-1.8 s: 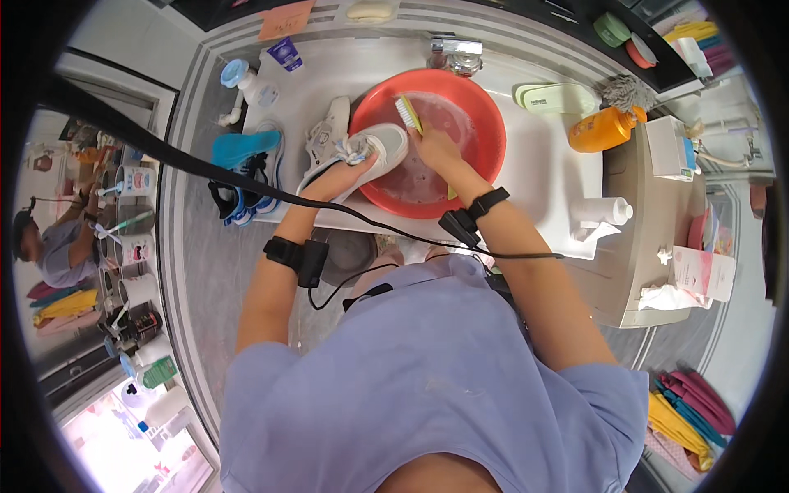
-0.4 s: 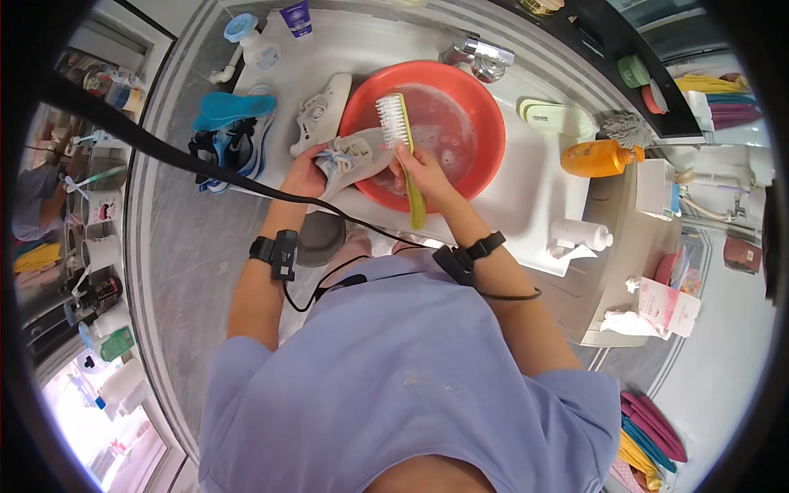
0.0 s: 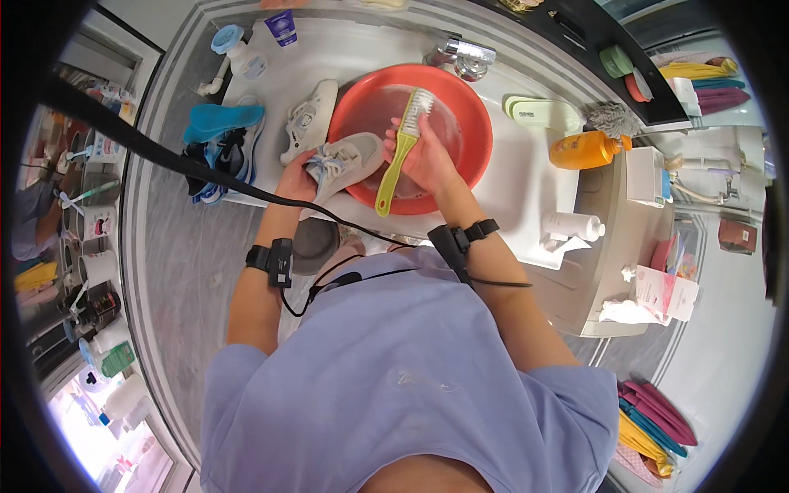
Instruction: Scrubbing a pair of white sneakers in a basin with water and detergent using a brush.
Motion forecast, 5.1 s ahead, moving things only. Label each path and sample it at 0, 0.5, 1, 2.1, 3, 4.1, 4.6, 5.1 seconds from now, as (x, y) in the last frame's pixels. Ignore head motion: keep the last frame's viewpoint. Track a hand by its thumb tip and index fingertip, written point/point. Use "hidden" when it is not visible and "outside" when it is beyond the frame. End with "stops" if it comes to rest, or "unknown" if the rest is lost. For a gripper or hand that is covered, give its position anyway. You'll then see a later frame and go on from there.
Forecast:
white sneaker with blue accents: (341, 164) (339, 177) (344, 162) (342, 164) (345, 162) (345, 165) (354, 149) (422, 163)
green scrub brush: (403, 148) (328, 145) (314, 152) (314, 154) (316, 152) (318, 157) (340, 147) (426, 151)
left hand: (314, 149)/(328, 148) (331, 159)/(334, 155) (330, 163)/(332, 157) (328, 163)/(328, 159) (330, 160)/(334, 158) (330, 158)/(335, 157) (354, 163)/(356, 158) (425, 170)/(427, 160)
right hand: (422, 115)/(393, 122) (334, 110)/(321, 121) (476, 76)/(462, 72) (444, 106)/(436, 93) (452, 72)/(449, 71) (475, 65)/(482, 67) (393, 127)/(402, 124) (430, 142)/(434, 141)

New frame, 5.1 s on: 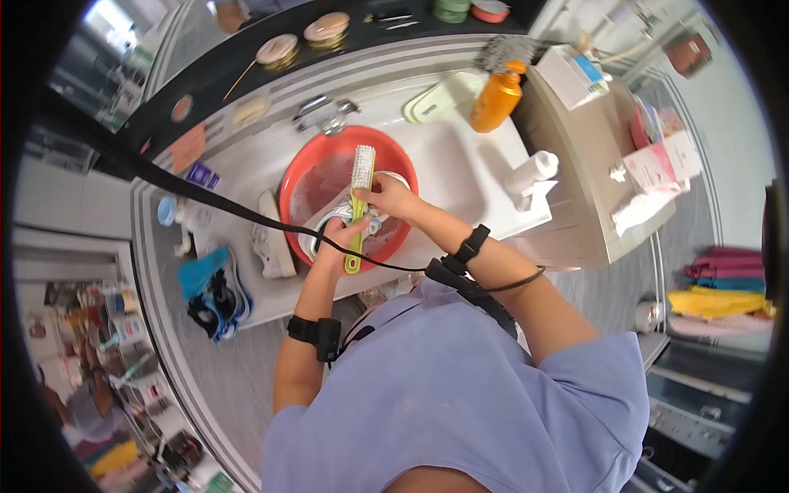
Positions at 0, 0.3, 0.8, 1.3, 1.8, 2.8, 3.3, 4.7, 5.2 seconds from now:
white sneaker with blue accents: (361, 216) (379, 180) (456, 129) (471, 115) (450, 134) (294, 246) (309, 249) (318, 252) (318, 245)
green scrub brush: (359, 205) (364, 171) (448, 109) (464, 99) (439, 115) (379, 206) (316, 216) (312, 234) (328, 226)
left hand: (366, 220)/(365, 210) (374, 185)/(370, 178) (460, 113)/(456, 118) (476, 100)/(468, 102) (452, 119)/(450, 123) (273, 257)/(286, 240) (294, 251)/(307, 238) (302, 247)/(313, 235) (294, 242)/(310, 227)
right hand: (353, 197)/(361, 191) (437, 152)/(435, 152) (503, 54)/(503, 59) (498, 59)/(493, 63) (494, 71)/(513, 70) (365, 197)/(364, 192) (319, 227)/(302, 208) (319, 243)/(304, 227) (332, 231)/(318, 215)

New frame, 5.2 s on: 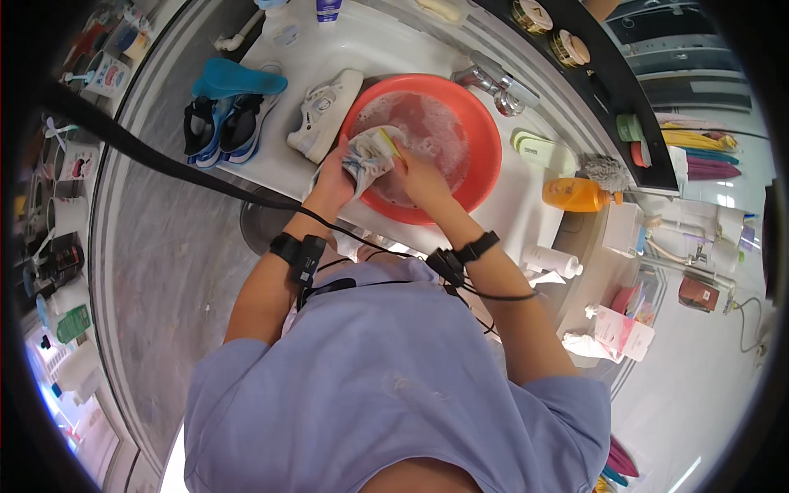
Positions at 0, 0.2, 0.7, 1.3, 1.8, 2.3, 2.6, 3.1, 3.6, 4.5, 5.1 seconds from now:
white sneaker with blue accents: (364, 159) (358, 158) (353, 157) (351, 159) (355, 155) (361, 151) (353, 156) (358, 153) (349, 157) (358, 150) (392, 125)
green scrub brush: (396, 155) (376, 175) (359, 146) (358, 150) (369, 183) (392, 139) (375, 183) (389, 136) (363, 135) (402, 122) (454, 117)
left hand: (346, 137)/(371, 138) (335, 138)/(361, 140) (338, 143)/(357, 139) (334, 146)/(353, 144) (331, 145)/(353, 143) (340, 138)/(364, 135) (332, 145)/(353, 141) (338, 142)/(359, 136) (333, 147)/(353, 143) (341, 132)/(366, 133) (403, 126)/(407, 126)
right hand: (396, 163)/(395, 138) (386, 195)/(381, 163) (368, 163)/(360, 129) (370, 166)/(364, 130) (377, 203)/(370, 166) (387, 140)/(394, 116) (378, 200)/(382, 167) (386, 143)/(392, 116) (368, 147)/(368, 119) (399, 130)/(409, 107) (453, 125)/(464, 111)

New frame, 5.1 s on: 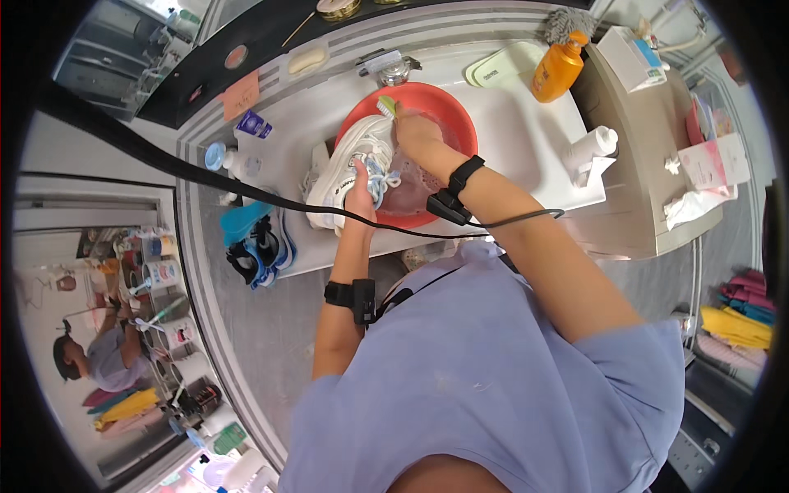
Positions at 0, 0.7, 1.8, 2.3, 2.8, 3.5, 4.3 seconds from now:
white sneaker with blue accents: (354, 165) (364, 156) (340, 166) (348, 184) (357, 170) (364, 170) (371, 173)
green scrub brush: (396, 116) (415, 132) (382, 160) (334, 131) (354, 132) (339, 117) (334, 115)
left hand: (357, 161)/(369, 155) (352, 146)/(351, 144) (302, 137)/(292, 136) (312, 134)/(321, 147) (307, 123)/(326, 136) (321, 119)/(337, 125) (318, 130)/(344, 131)
right hand: (399, 123)/(400, 104) (414, 140)/(414, 121) (389, 174)/(379, 144) (341, 145)/(334, 117) (361, 145)/(353, 114) (350, 130)/(343, 100) (336, 129)/(326, 99)

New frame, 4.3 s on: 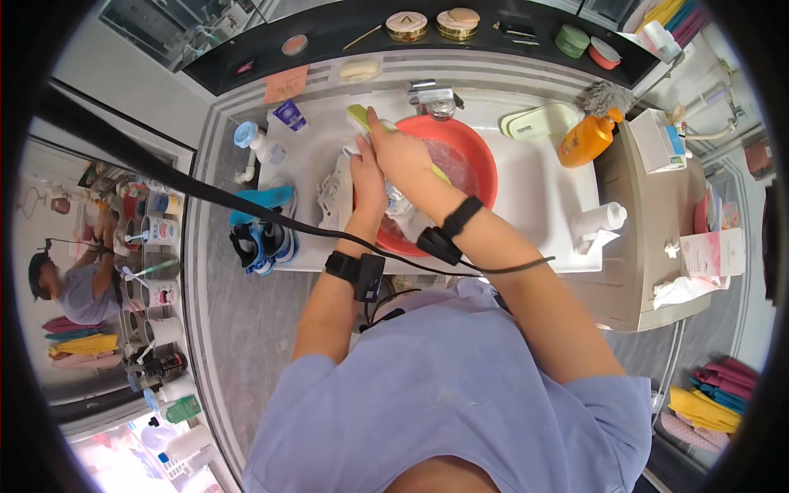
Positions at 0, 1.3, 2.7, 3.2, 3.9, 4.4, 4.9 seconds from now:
white sneaker with blue accents: (394, 195) (382, 180) (370, 204) (368, 209) (358, 220) (371, 220) (362, 221)
green scrub brush: (376, 129) (406, 171) (402, 224) (375, 174) (365, 176) (385, 224) (374, 172)
left hand: (356, 139)/(379, 147) (358, 159)/(364, 155) (365, 206)/(363, 201) (353, 201)/(352, 222) (345, 225)/(347, 235) (364, 223)/(356, 236) (348, 222)/(344, 238)
right hand: (374, 144)/(372, 112) (411, 187)/(398, 152) (410, 236)/(404, 207) (380, 189)/(376, 174) (369, 182)/(368, 168) (396, 233)/(391, 208) (375, 178)/(376, 166)

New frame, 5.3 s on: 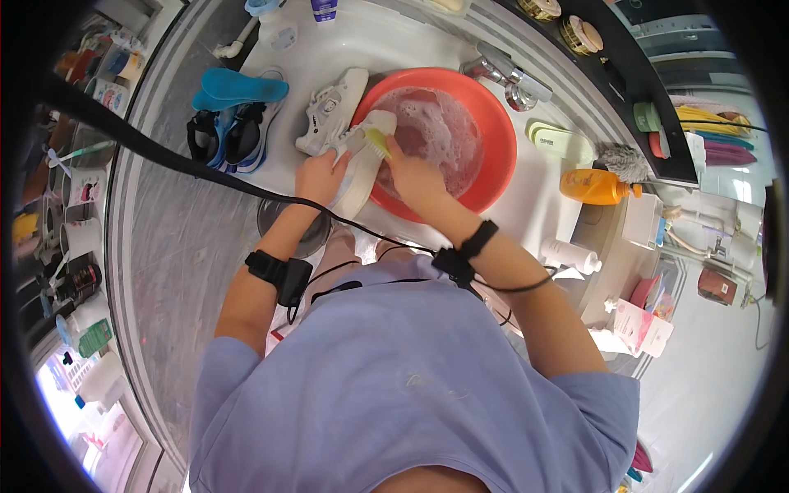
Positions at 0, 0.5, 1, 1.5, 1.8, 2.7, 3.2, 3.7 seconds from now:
white sneaker with blue accents: (360, 161) (368, 144) (397, 133) (387, 114) (388, 119) (334, 156) (320, 171) (316, 172)
green scrub brush: (385, 149) (424, 125) (446, 137) (440, 121) (444, 124) (419, 174) (382, 161) (378, 154)
left hand: (349, 155)/(332, 168) (358, 157)/(340, 167) (378, 176)/(369, 166) (369, 152)/(357, 133) (358, 132)/(363, 120) (313, 144)/(312, 142) (323, 162)/(319, 164) (316, 152)/(313, 157)
right hand: (392, 164)/(393, 138) (409, 109)/(416, 101) (429, 108)/(434, 115) (421, 103)/(443, 98) (424, 103)/(448, 93) (424, 176)/(426, 153) (387, 167)/(389, 156) (381, 159)/(377, 146)

